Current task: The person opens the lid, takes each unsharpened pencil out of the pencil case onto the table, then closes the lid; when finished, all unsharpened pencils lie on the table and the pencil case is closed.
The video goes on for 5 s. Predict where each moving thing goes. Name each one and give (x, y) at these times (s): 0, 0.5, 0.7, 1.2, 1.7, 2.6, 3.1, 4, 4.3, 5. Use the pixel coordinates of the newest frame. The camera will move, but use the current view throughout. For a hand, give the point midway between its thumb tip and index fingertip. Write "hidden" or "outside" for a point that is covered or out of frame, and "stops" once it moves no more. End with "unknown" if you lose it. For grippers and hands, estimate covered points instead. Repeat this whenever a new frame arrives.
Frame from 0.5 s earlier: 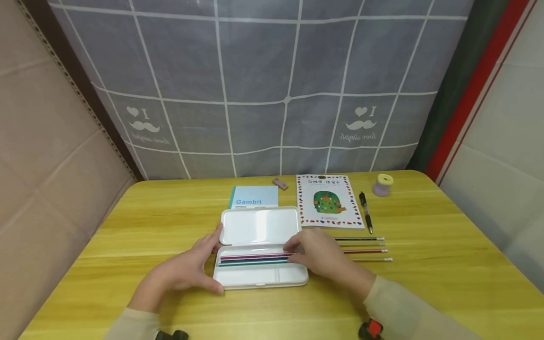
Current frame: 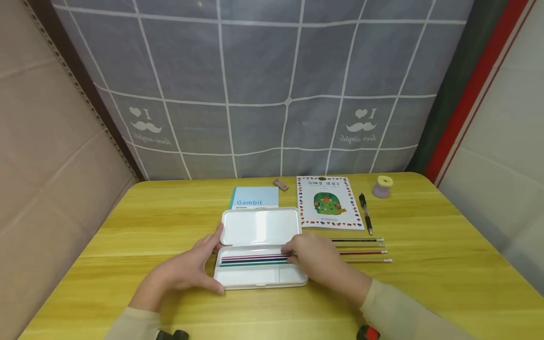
pink striped pencil: (260, 257) (260, 257) (258, 262) (258, 263) (276, 261) (336, 265) (351, 270) stops
right hand: (284, 260) (284, 259) (284, 260) (284, 260) (304, 261) (364, 267) (378, 274) (374, 271) (354, 258) (289, 257)

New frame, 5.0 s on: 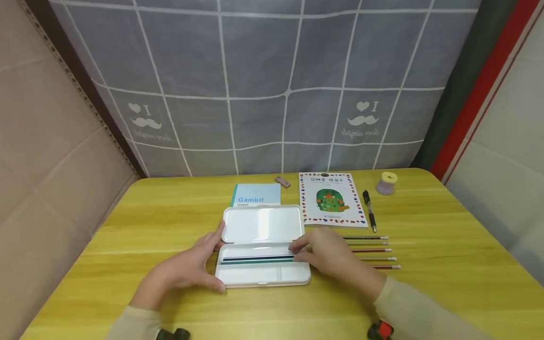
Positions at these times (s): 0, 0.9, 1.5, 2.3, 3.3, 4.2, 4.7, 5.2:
dark blue striped pencil: (262, 258) (263, 257) (260, 260) (283, 265) (352, 274) (358, 278) stops
right hand: (291, 255) (289, 259) (291, 260) (313, 266) (382, 281) (385, 285) (382, 282) (345, 263)

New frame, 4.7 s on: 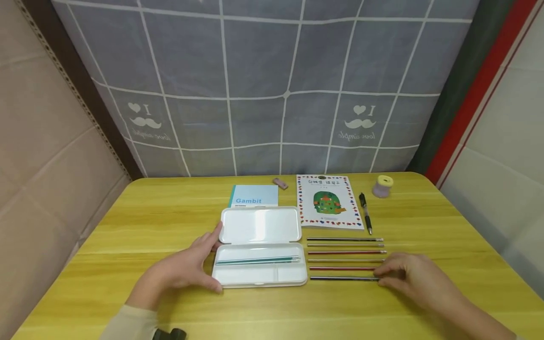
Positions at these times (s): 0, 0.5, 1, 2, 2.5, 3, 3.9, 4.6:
teal green striped pencil: (257, 263) (257, 263) (257, 263) (256, 262) (259, 260) (259, 252) (311, 265) (342, 280)
right hand: (377, 283) (341, 264) (298, 258) (286, 259) (286, 261) (289, 256) (343, 266) (373, 285)

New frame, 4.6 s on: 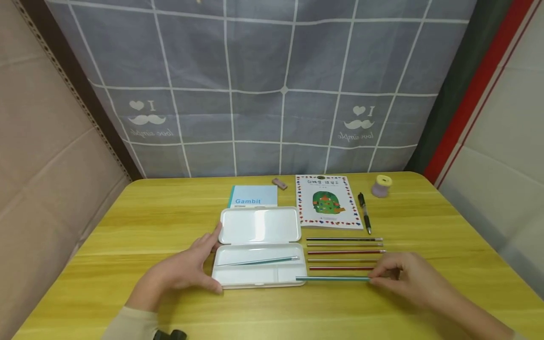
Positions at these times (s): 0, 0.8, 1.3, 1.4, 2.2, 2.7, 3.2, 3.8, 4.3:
teal green striped pencil: (341, 279) (355, 288) stops
right hand: (373, 284) (384, 292) (385, 294) (384, 294) (318, 260) (289, 256) (284, 259) (287, 261) (291, 263)

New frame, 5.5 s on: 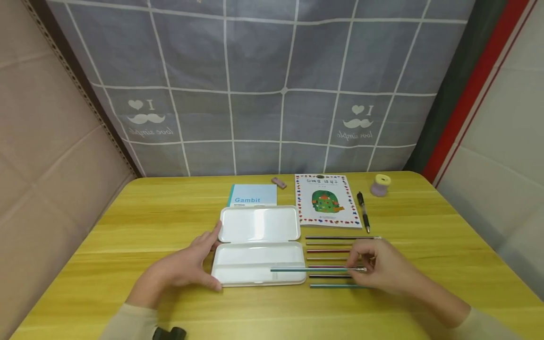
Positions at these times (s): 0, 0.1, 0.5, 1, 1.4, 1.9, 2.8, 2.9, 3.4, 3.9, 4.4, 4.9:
light blue striped pencil: (318, 270) (324, 272) (341, 285) (353, 294) stops
white hinged pencil case: (259, 246) (259, 246) (259, 246) (259, 246) (259, 246) (259, 246) (259, 246) (259, 246) (259, 244) (259, 246) (259, 252) (259, 261)
right hand: (350, 275) (356, 276) (374, 288) (386, 298) (391, 300) (389, 299) (344, 264) (331, 257) (296, 221) (297, 220) (300, 224) (295, 264)

